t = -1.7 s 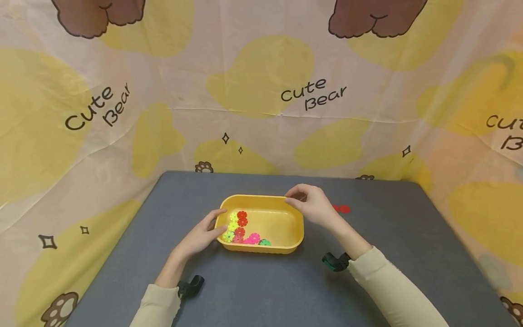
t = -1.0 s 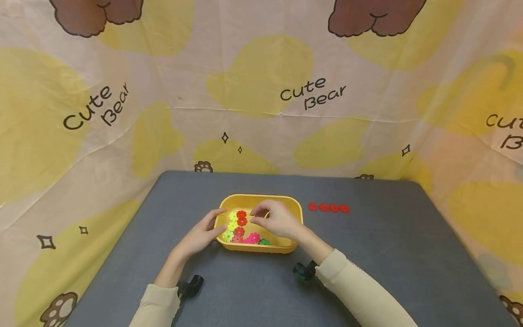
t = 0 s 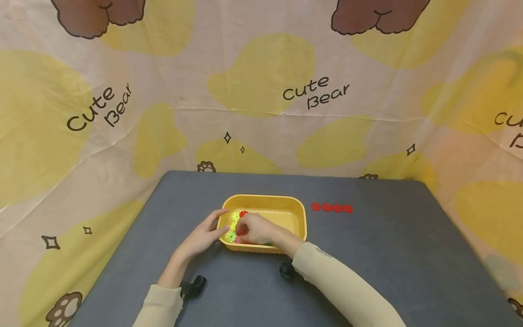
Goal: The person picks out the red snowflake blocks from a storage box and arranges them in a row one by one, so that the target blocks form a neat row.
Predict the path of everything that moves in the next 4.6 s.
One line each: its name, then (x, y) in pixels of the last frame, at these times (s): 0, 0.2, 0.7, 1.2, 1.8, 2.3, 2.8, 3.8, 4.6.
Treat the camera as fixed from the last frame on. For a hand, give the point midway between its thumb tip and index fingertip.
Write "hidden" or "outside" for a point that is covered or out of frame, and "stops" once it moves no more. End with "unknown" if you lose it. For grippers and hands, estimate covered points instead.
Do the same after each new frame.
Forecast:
red snowflake block: (239, 240) (239, 240) (242, 235) (245, 227) (256, 222) (281, 213) (307, 207) (353, 202) (359, 209)
right hand: (233, 238) (234, 240) (236, 237) (238, 230) (249, 226) (276, 216) (301, 209) (349, 202) (355, 207)

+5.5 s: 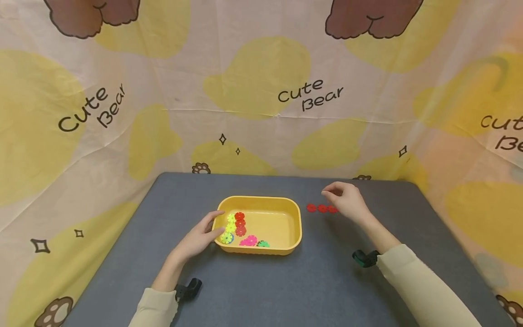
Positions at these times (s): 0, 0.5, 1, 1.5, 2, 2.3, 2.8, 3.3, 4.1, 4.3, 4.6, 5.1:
red snowflake block: (240, 231) (240, 231) (240, 231) (240, 231) (240, 231) (240, 231) (241, 230) (243, 228) (257, 223) (262, 221) (273, 215) (304, 207)
right hand: (320, 194) (294, 199) (266, 207) (246, 219) (236, 227) (233, 231) (234, 233) (237, 230) (251, 226) (257, 224) (268, 217) (299, 208)

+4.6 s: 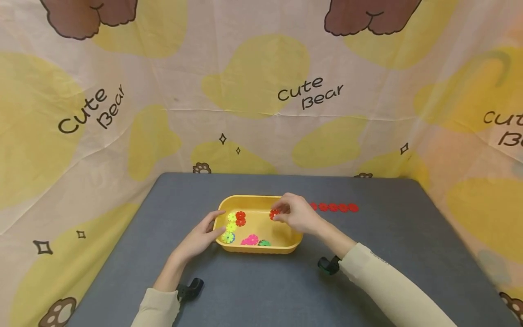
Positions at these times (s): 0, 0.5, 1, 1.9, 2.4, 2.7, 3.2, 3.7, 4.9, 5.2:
red snowflake block: (274, 214) (304, 206) (334, 203) (363, 202) (364, 208) stops
right hand: (269, 216) (300, 207) (330, 203) (359, 202) (360, 207) (360, 197) (332, 189) (297, 193) (242, 212) (237, 213)

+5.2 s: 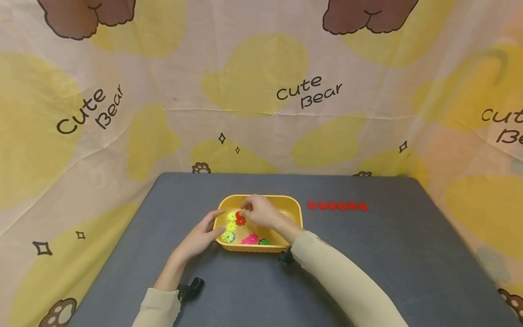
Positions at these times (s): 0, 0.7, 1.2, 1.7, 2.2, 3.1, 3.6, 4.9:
red snowflake block: (239, 215) (239, 215) (242, 221) (242, 229) (240, 228) (253, 220) (279, 211) (371, 198)
right hand: (237, 212) (233, 218) (235, 224) (239, 223) (235, 231) (246, 225) (273, 215) (365, 198)

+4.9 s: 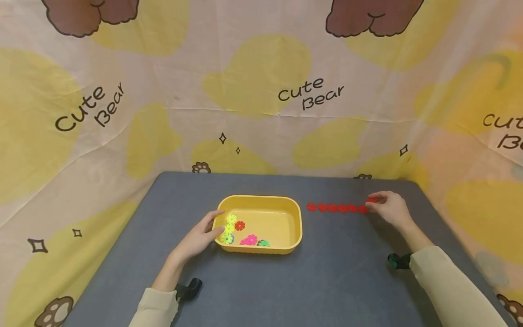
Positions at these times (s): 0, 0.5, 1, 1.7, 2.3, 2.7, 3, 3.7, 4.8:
red snowflake block: (372, 201) (376, 208) stops
right hand: (365, 201) (369, 209) (370, 200) (331, 193) (289, 202) (263, 209) (249, 213) (234, 220) (235, 228)

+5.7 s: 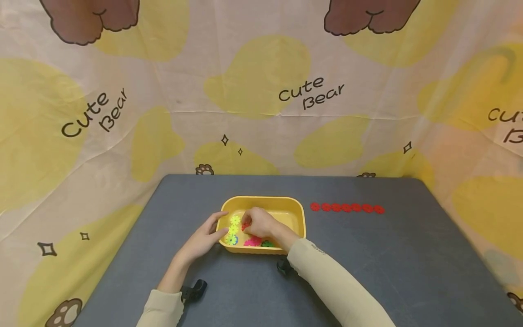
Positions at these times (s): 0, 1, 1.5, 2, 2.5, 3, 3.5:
red snowflake block: (245, 226) (252, 221) (263, 217) (298, 210) (349, 199) (379, 200) (392, 208)
right hand: (240, 230) (245, 225) (258, 221) (294, 212) (345, 201) (375, 200) (387, 208)

